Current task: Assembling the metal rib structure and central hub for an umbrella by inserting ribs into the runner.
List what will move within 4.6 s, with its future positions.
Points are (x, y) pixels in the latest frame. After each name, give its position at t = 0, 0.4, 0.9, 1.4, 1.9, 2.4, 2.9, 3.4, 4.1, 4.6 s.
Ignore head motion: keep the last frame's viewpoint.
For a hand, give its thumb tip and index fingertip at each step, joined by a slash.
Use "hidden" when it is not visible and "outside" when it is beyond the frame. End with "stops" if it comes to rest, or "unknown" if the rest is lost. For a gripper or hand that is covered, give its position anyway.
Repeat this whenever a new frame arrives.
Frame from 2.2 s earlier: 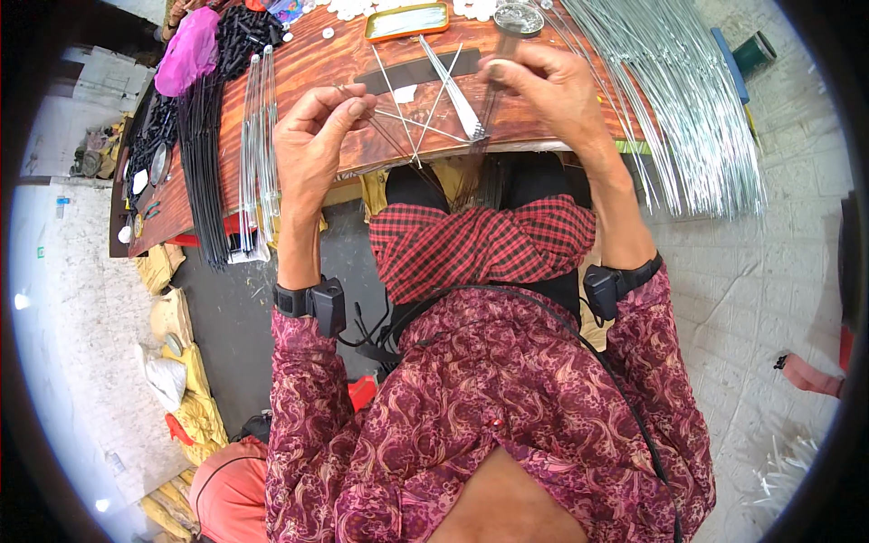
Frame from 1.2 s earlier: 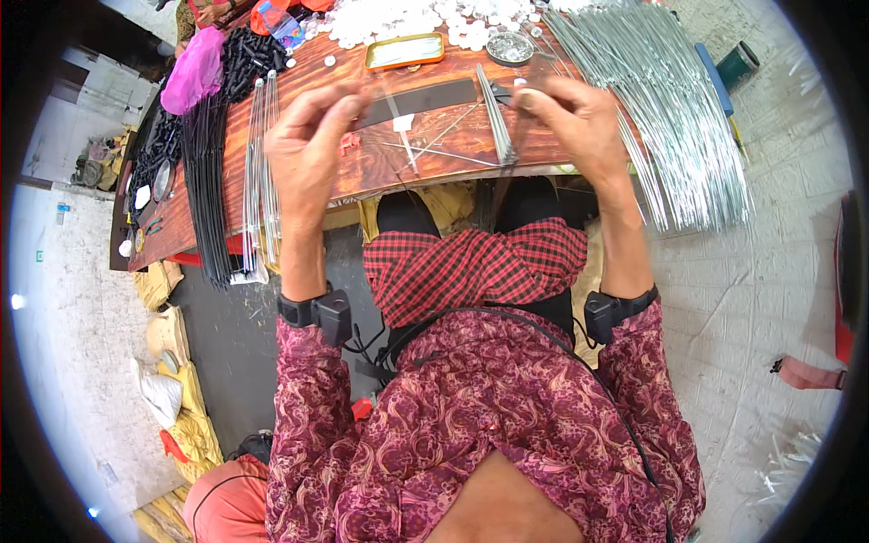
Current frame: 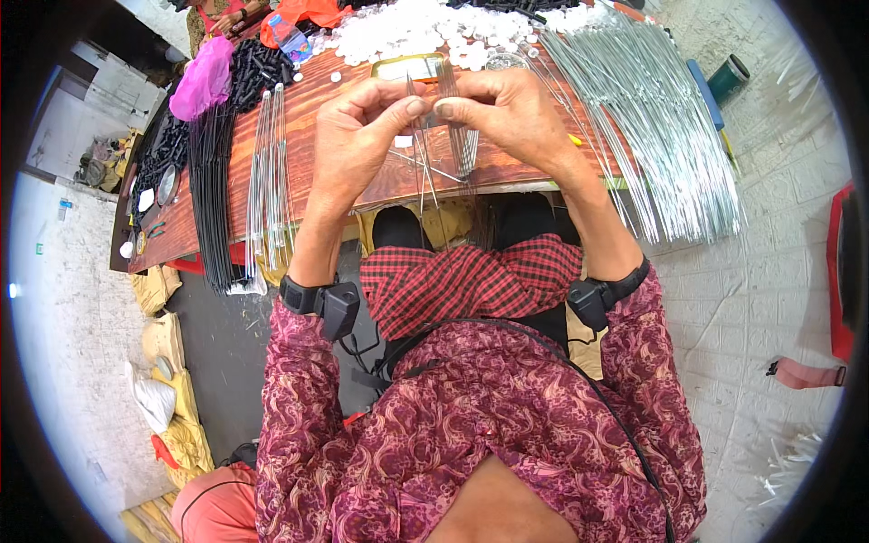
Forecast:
bunch of hinged metal umbrella ribs: (459, 156) (434, 158) (423, 150) (425, 154) (431, 132) (422, 114) (423, 130) (430, 134) (421, 139) (418, 142)
left hand: (417, 102)/(419, 90) (374, 91)/(378, 76) (380, 97)/(380, 77) (382, 33)/(392, 22) outside outside (304, 16)/(312, 13) (321, 36)/(347, 25) (355, 86)/(392, 68) (418, 200)/(444, 105)
right hand: (445, 107)/(450, 108) (419, 126)/(444, 128) (405, 111)/(418, 114) (384, 67)/(409, 84) (366, 41)/(408, 52) (456, 124)/(448, 151) (412, 111)/(395, 149) (412, 132)/(392, 153) (424, 145)/(403, 171) (417, 147)/(399, 180)

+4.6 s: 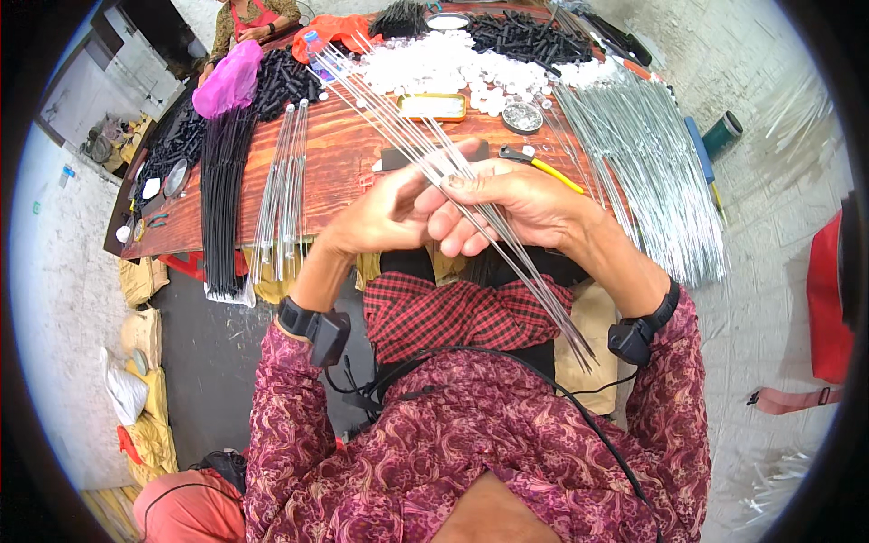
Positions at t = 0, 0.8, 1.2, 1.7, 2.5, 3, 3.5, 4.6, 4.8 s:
bunch of hinged metal umbrella ribs: (448, 174) (446, 191) (442, 123) (421, 168) (435, 220) (431, 224) (433, 236) (438, 217) (442, 214)
left hand: (444, 226)/(473, 143) (465, 231)/(473, 199) (455, 123)/(474, 102) (439, 157)/(451, 153) (441, 226)/(469, 198) (432, 239)/(461, 201) (447, 238)/(471, 195) (447, 233)/(462, 199) (447, 232)/(462, 202)
right hand: (449, 177)/(424, 207) (455, 207)/(422, 225) (431, 133)/(412, 146) (442, 219)/(430, 233) (440, 254)/(435, 256) (439, 254)/(432, 252) (443, 245)/(436, 225) (431, 232)/(428, 208) (433, 229)/(432, 211)

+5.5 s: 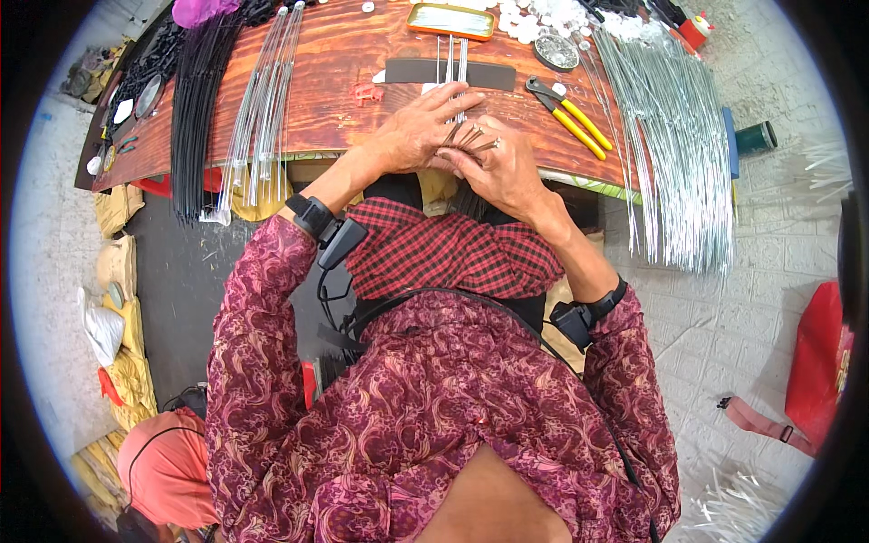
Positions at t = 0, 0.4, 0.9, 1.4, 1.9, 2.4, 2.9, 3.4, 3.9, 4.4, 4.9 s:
bunch of hinged metal umbrella ribs: (459, 141) (464, 137) (464, 140) (460, 144) (453, 142) (452, 129) (456, 116) (455, 110) (454, 131) stops
left hand: (459, 166)/(487, 127) (461, 169)/(480, 129) (461, 174)/(473, 136) (455, 162)/(479, 130) (461, 168)/(476, 138) (456, 177)/(487, 110) (457, 125)/(478, 86) (455, 123)/(475, 104) (456, 120)/(470, 104) (445, 113)/(458, 99) (444, 112)/(455, 100)
right hand: (446, 157)/(452, 143) (451, 155)/(463, 141) (452, 157)/(459, 143) (457, 162)/(462, 145) (449, 158)/(452, 137) (442, 149)/(443, 130) (442, 148)/(446, 135) (443, 151)/(447, 131) (460, 148)/(466, 138) (465, 148)/(471, 142) (467, 148)/(474, 143)

